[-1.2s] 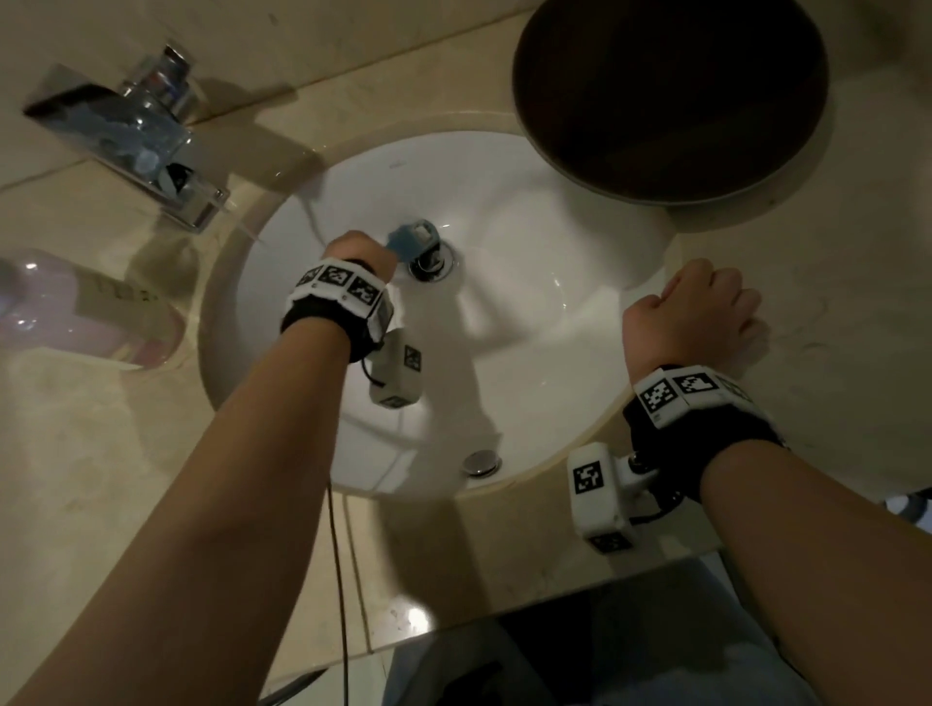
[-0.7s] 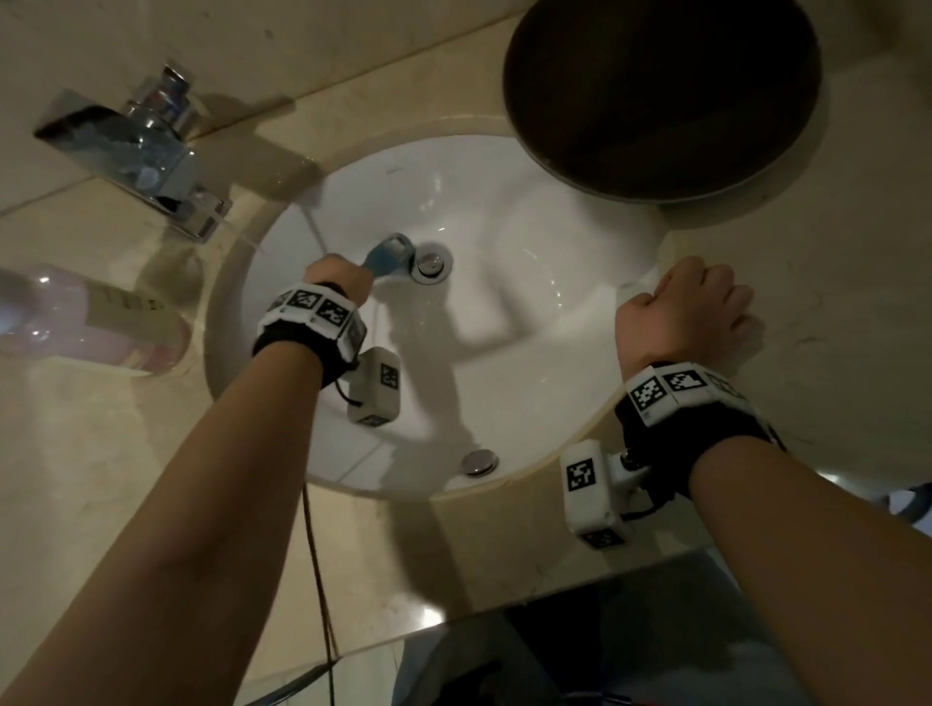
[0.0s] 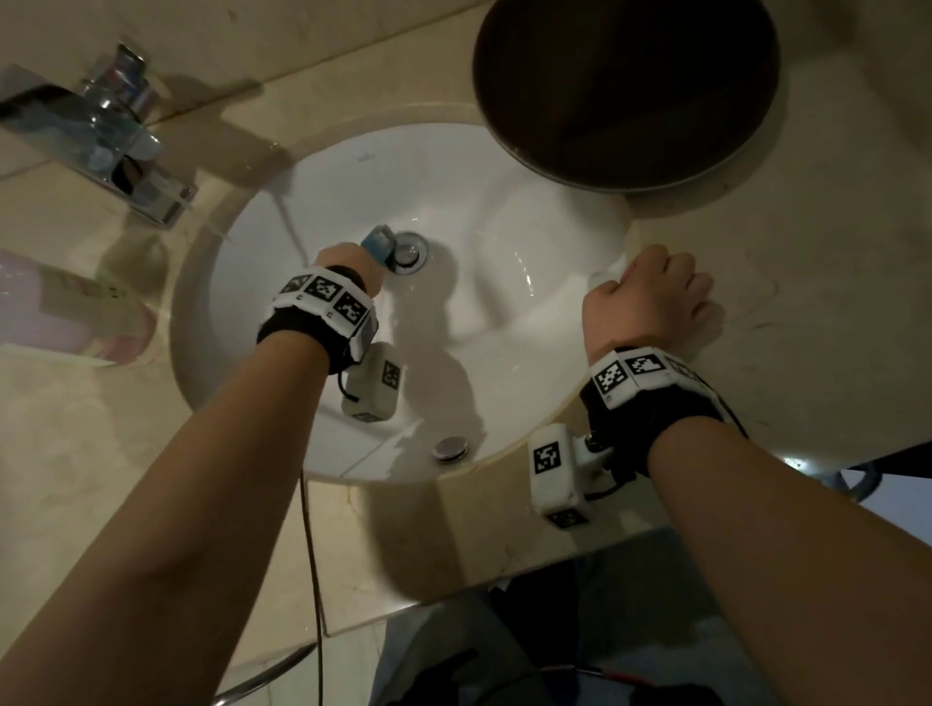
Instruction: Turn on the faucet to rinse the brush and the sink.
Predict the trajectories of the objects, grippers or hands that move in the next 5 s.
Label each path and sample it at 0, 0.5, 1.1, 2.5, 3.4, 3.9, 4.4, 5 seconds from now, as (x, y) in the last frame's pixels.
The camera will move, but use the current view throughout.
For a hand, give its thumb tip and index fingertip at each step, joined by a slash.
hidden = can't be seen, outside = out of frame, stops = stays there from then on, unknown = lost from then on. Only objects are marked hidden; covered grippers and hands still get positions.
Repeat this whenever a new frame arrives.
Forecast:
blue scrub brush: (373, 250) (408, 359) (372, 288) (423, 272) (394, 271) (285, 294) (205, 290) (191, 265)
left hand: (364, 274)/(361, 291) (376, 345)/(364, 374) (349, 321)/(350, 333) (397, 315)/(393, 315) (384, 310)/(385, 320) (274, 325)/(278, 344) (207, 335)/(174, 330) (194, 286)/(192, 315)
right hand: (623, 290)/(638, 275) (623, 286)/(636, 272) (625, 291)/(633, 274) (622, 292)/(633, 274) (618, 288)/(635, 274) (617, 289)/(634, 271) (615, 307)/(637, 283) (612, 282)/(643, 271)

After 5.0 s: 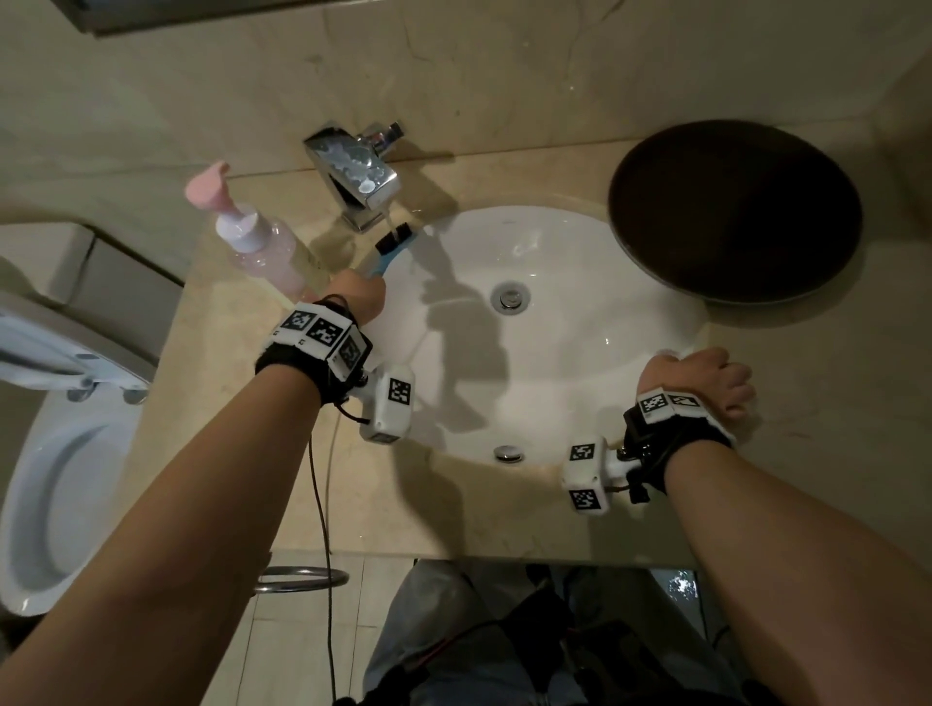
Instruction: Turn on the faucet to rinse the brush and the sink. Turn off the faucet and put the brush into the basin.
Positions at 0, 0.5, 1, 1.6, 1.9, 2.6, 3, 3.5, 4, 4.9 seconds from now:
blue scrub brush: (379, 262) (394, 253) (383, 241) (367, 255) (368, 263) (364, 262) (421, 239) (547, 232) (613, 209) (719, 217)
left hand: (377, 276)/(362, 295) (391, 262)/(380, 285) (381, 256)/(374, 260) (363, 251)/(362, 263) (364, 261)/(360, 274) (353, 247)/(362, 274) (406, 236)/(418, 263) (526, 236)/(520, 228) (611, 226)/(587, 224) (694, 237)/(684, 240)
right hand: (677, 363)/(705, 364) (670, 375)/(675, 361) (511, 198)/(508, 206) (399, 134)/(396, 132) (413, 131)/(395, 121) (426, 158)/(412, 134) (501, 241)/(493, 254) (534, 215)/(538, 237) (616, 207)/(607, 206) (752, 210)/(735, 195)

